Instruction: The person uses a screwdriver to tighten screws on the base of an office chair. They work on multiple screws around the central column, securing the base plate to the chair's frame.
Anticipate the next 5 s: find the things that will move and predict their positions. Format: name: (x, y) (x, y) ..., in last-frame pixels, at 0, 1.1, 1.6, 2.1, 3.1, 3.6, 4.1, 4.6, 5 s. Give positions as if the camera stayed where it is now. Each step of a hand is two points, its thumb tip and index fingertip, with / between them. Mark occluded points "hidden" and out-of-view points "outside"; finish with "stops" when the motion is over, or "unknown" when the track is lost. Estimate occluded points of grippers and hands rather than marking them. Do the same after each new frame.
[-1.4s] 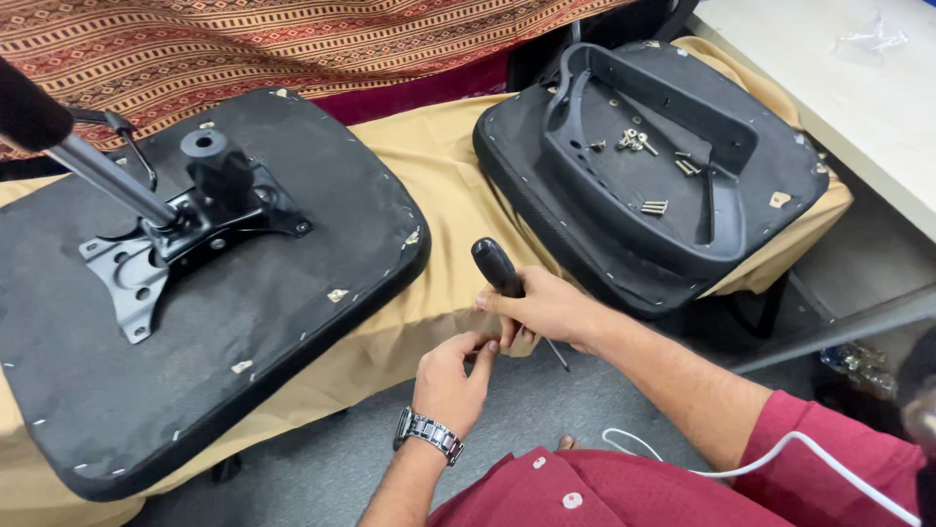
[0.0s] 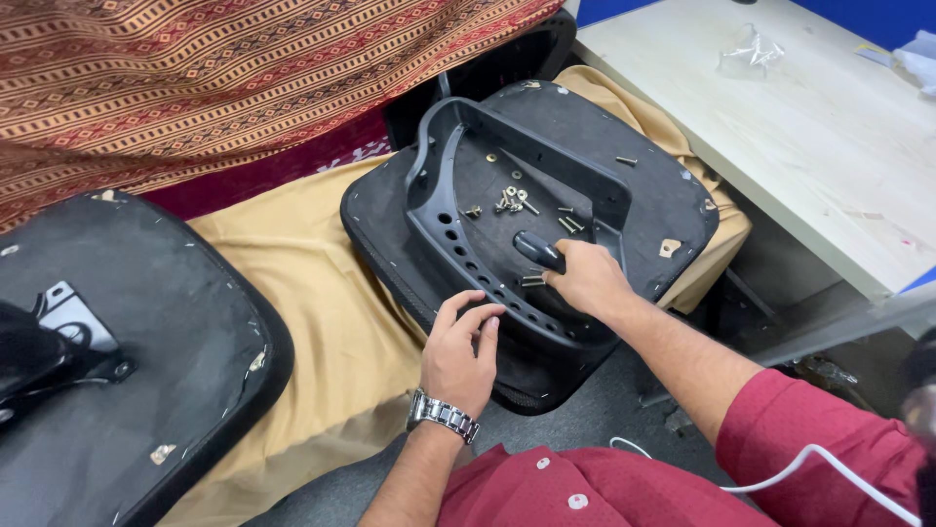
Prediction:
black-handled screwdriver: (553, 259) (186, 334) outside outside (119, 357) (184, 329) (170, 315) (115, 257) (91, 248)
small silver screw: hidden hidden outside outside hidden hidden hidden (152, 334) (154, 342)
left hand: (493, 319)/(497, 306) outside outside outside (45, 419)/(57, 400) (145, 382)/(143, 369) (165, 349)/(155, 333) (153, 341)/(151, 333) (156, 345)/(152, 334)
right hand: (544, 275)/(555, 260) (154, 378)/(162, 361) outside outside (80, 396)/(98, 391) (164, 358)/(177, 360) (157, 340)/(178, 326) (102, 277)/(116, 267) (71, 273)/(74, 249)

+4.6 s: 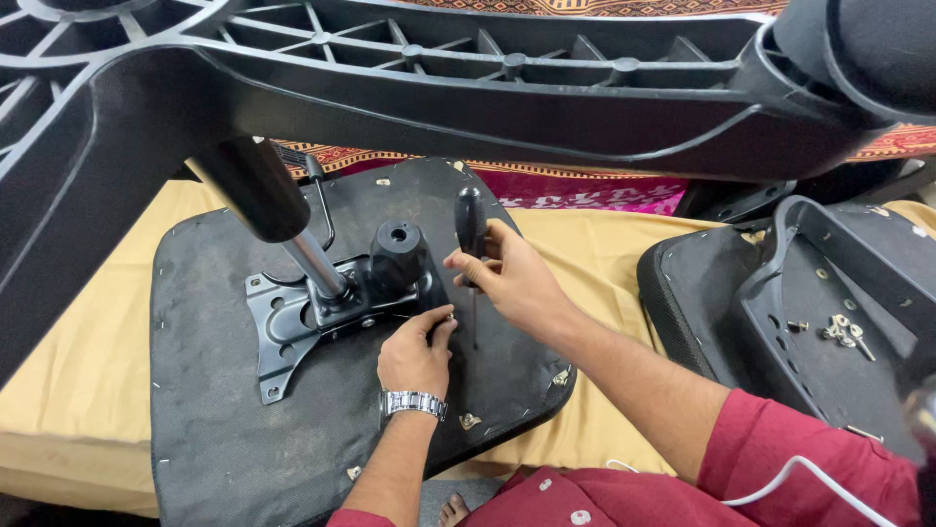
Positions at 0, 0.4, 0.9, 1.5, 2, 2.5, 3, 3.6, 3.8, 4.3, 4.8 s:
black-handled screwdriver: (471, 246) (477, 239) (462, 304) (457, 312) (456, 311) (459, 312) (460, 315) (462, 319) (467, 315) (473, 314) (464, 306)
right hand: (461, 260)/(463, 253) (459, 254)/(463, 234) (463, 332)/(479, 309) (459, 331)/(476, 312) (459, 331)/(473, 312) (459, 330)/(476, 314) (460, 333)/(475, 318) (456, 344)/(447, 321) (457, 338)/(451, 327) (465, 335)/(455, 319) (442, 325)/(446, 323)

